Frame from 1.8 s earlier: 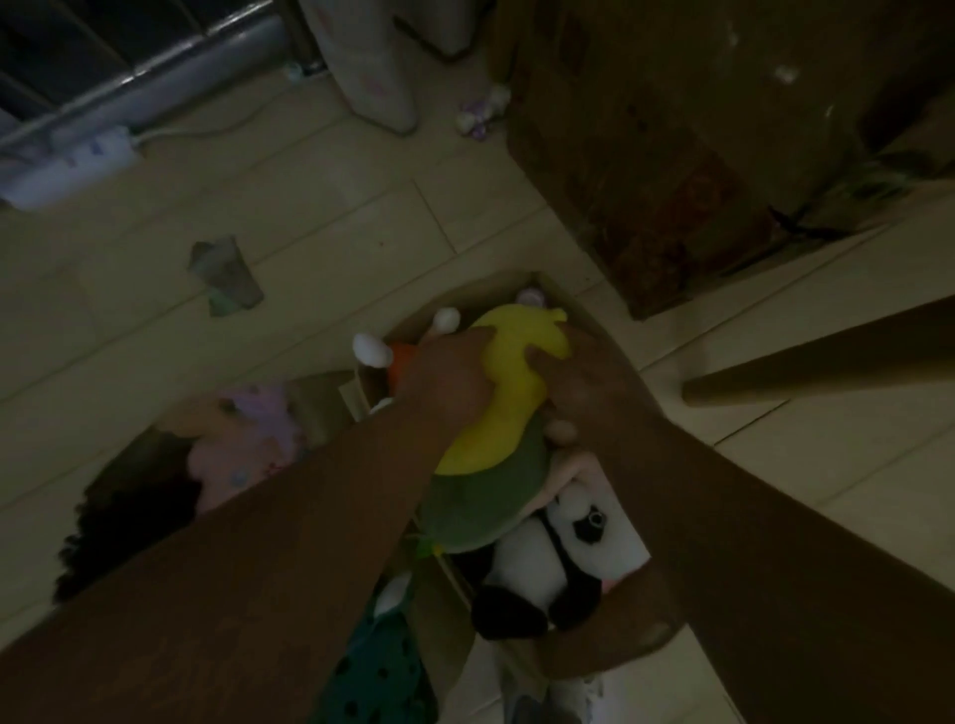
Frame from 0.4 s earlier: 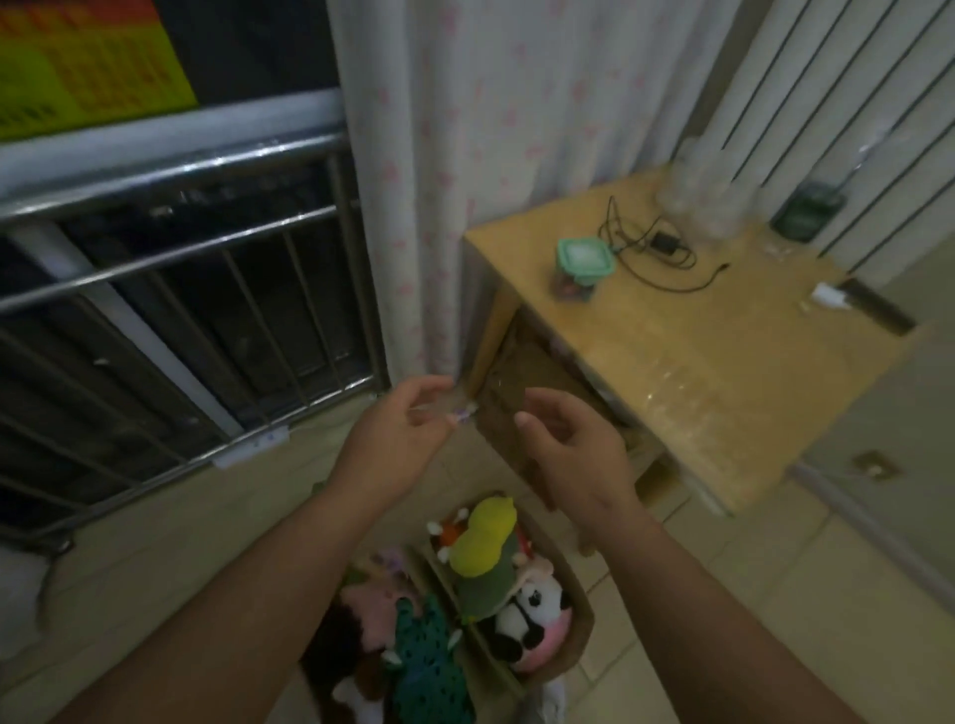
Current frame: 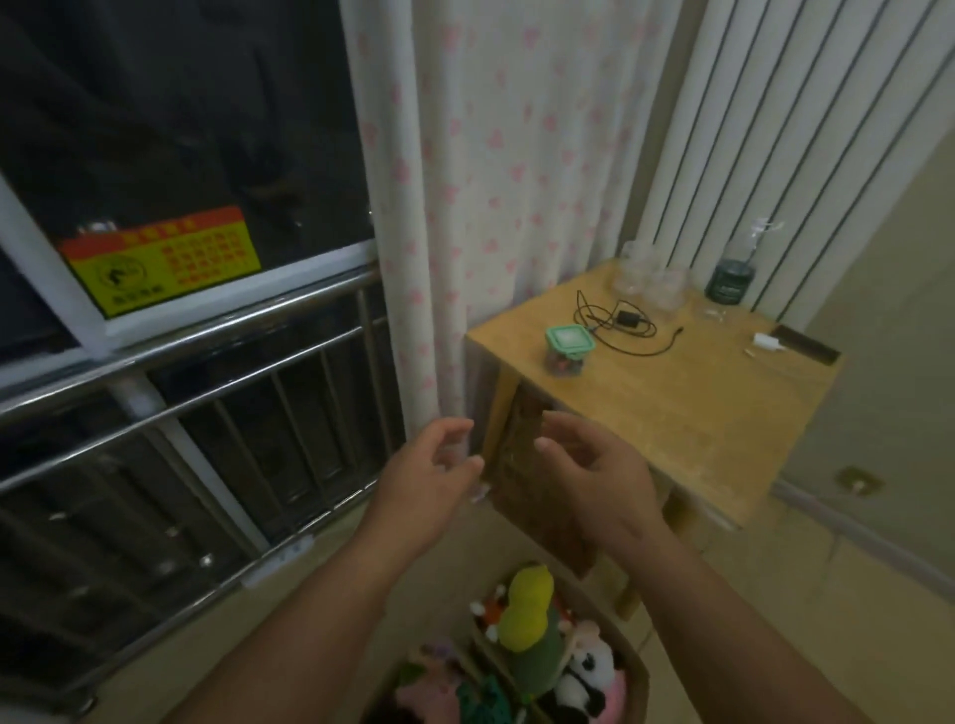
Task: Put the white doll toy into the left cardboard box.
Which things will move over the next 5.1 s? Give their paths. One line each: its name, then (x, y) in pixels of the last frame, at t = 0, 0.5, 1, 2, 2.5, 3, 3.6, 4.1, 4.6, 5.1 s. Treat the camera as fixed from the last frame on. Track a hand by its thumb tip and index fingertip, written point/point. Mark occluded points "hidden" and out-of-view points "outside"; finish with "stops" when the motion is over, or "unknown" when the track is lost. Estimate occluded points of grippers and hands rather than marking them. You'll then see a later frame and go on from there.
left hand: (478, 458)/(475, 424) (435, 549)/(435, 501) outside/(423, 656) (133, 621)/(147, 562) (228, 512)/(240, 464) (314, 409)/(325, 383) (297, 339)/(311, 322) (382, 320)/(390, 308) (462, 383)/(469, 376) (470, 456)/(476, 451)
right hand: (540, 439)/(540, 413) (553, 557)/(554, 507) outside/(614, 674) (267, 656)/(302, 590) (333, 532)/(354, 483) (379, 435)/(395, 411) (340, 364)/(365, 352) (415, 334)/(431, 327) (477, 383)/(488, 379) (477, 464)/(484, 461)

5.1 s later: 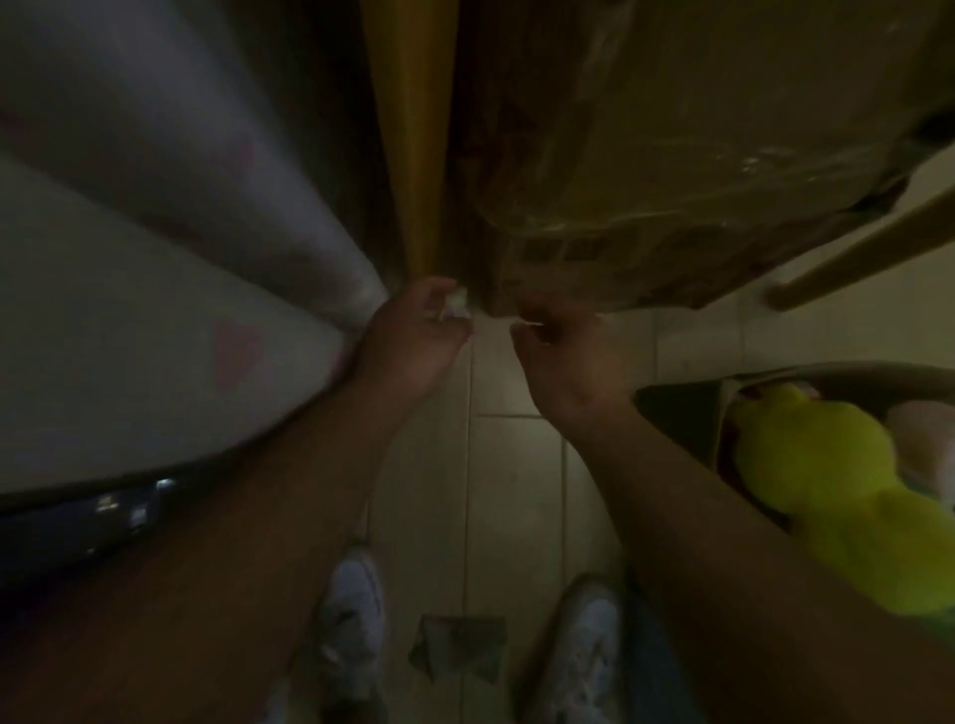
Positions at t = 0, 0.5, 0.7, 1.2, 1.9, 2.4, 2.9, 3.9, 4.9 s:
small white doll in purple dress: (455, 307) (455, 307) (454, 317) (475, 337) outside hidden hidden hidden hidden
left hand: (465, 314)/(459, 279) (455, 318)/(446, 295) (451, 326)/(448, 306) (475, 365)/(477, 329) unknown
right hand: (514, 320)/(513, 290) (480, 330)/(479, 311) (464, 332)/(462, 314) (489, 347)/(483, 325) unknown

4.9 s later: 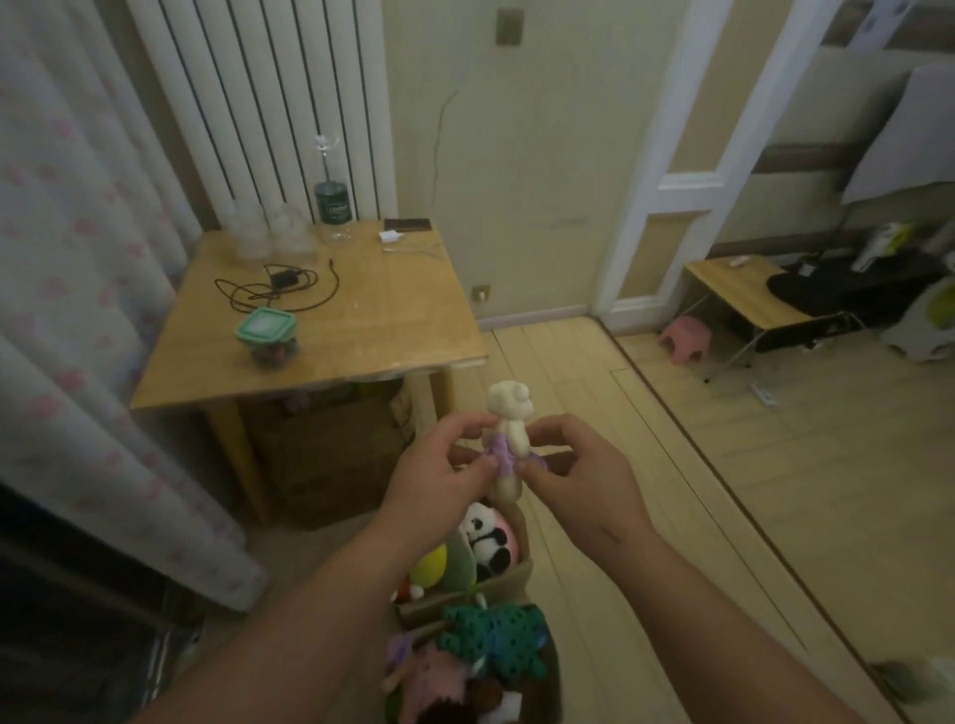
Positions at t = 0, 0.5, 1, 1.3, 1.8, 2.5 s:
small white doll in purple dress: (507, 439) (495, 371) (485, 425) (458, 528) (468, 619) (511, 652)
left hand: (500, 452)/(503, 418) (490, 381)/(493, 354) (496, 433)/(486, 410) (458, 542)/(444, 526) (477, 637)/(456, 628) (437, 658)/(416, 649)
right hand: (511, 456)/(521, 439) (501, 378)/(508, 364) (499, 424)/(499, 413) (479, 526)/(471, 510) (486, 610)/(479, 600) (440, 583)/(432, 579)

